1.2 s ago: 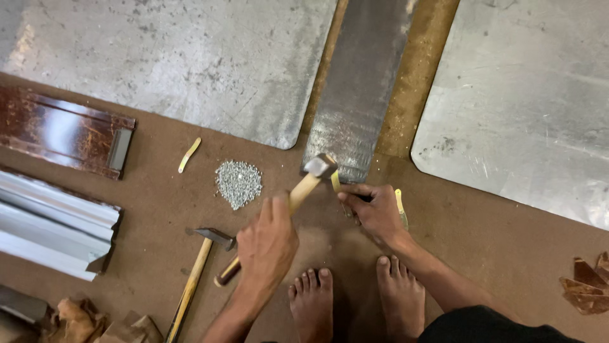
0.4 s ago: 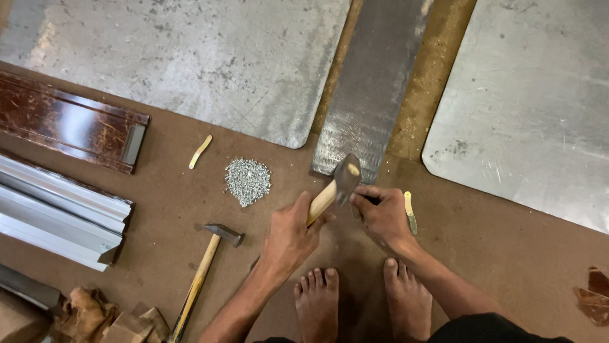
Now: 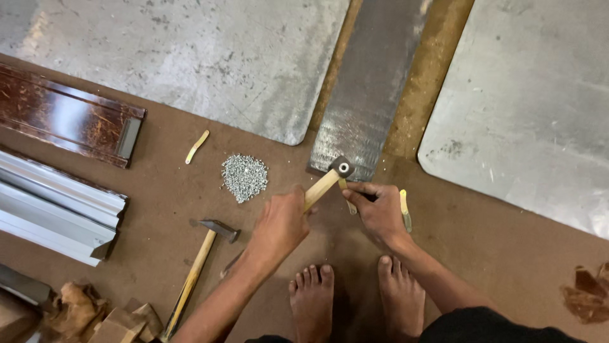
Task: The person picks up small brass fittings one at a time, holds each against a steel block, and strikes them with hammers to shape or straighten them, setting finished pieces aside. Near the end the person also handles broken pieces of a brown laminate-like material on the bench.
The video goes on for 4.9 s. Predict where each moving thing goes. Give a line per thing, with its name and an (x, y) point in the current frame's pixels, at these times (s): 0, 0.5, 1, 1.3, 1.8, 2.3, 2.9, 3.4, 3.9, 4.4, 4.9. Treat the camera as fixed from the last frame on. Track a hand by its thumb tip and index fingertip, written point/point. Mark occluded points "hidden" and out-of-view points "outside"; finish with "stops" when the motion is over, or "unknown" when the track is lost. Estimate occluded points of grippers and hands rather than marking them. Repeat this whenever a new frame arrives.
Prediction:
wooden-handled hammer with straight dark head: (303, 204) (278, 253) stops
pale curved brass strip: (347, 195) (336, 207) (325, 219) (322, 216) (193, 141) (183, 145) (176, 154) stops
yellow curved brass strip: (197, 147) (197, 147) (197, 147) (197, 147) (197, 147) (192, 146) (184, 150) stops
yellow curved brass strip: (405, 210) (405, 210) (405, 210) (405, 210) (405, 210) (410, 208) (393, 218) (386, 214) (373, 244) outside outside
darker curved brass strip: hidden (371, 205) (371, 205) (371, 205) (371, 205) (371, 205) (370, 205) (375, 223) (371, 245) outside outside
bunch of brown laminate pieces: (587, 293) (587, 293) (587, 293) (587, 293) (587, 293) (587, 293) (587, 293) (587, 293) (587, 293) (587, 293) (608, 300)
left hand: (304, 213)/(298, 206) (306, 230)/(311, 226) (318, 220)/(322, 212) (308, 213)/(311, 206) (201, 136)/(186, 124) (195, 138)/(182, 135) (368, 206)/(375, 191) (377, 220)/(375, 215) (394, 237)/(392, 229) (391, 258)/(413, 257) (379, 256)/(401, 242)
right hand: (345, 192)/(344, 186) (337, 238)/(323, 227) (350, 227)/(335, 213) (340, 224)/(331, 204) (417, 208)/(425, 195) (407, 214)/(417, 209) (394, 221)/(393, 216) (379, 220)/(377, 217) (379, 263)/(378, 251) outside (604, 298)/outside

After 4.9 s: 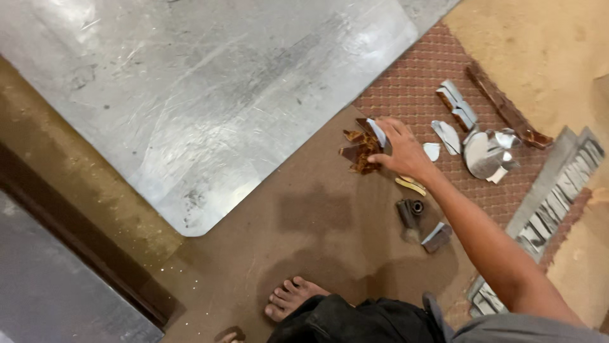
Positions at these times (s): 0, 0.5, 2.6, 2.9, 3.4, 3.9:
bunch of brown laminate pieces: (364, 145) (362, 160) (318, 177) (226, 273) (214, 297) (216, 290)
left hand: (254, 316)/(249, 291) (257, 298)/(267, 292) (233, 292)/(231, 283) outside outside (136, 312)/(134, 306)
right hand: (357, 155)/(369, 110) (367, 184)/(341, 133) (293, 191)/(308, 166) (218, 297)/(223, 257) (229, 310)/(209, 291) (231, 264)/(240, 250)

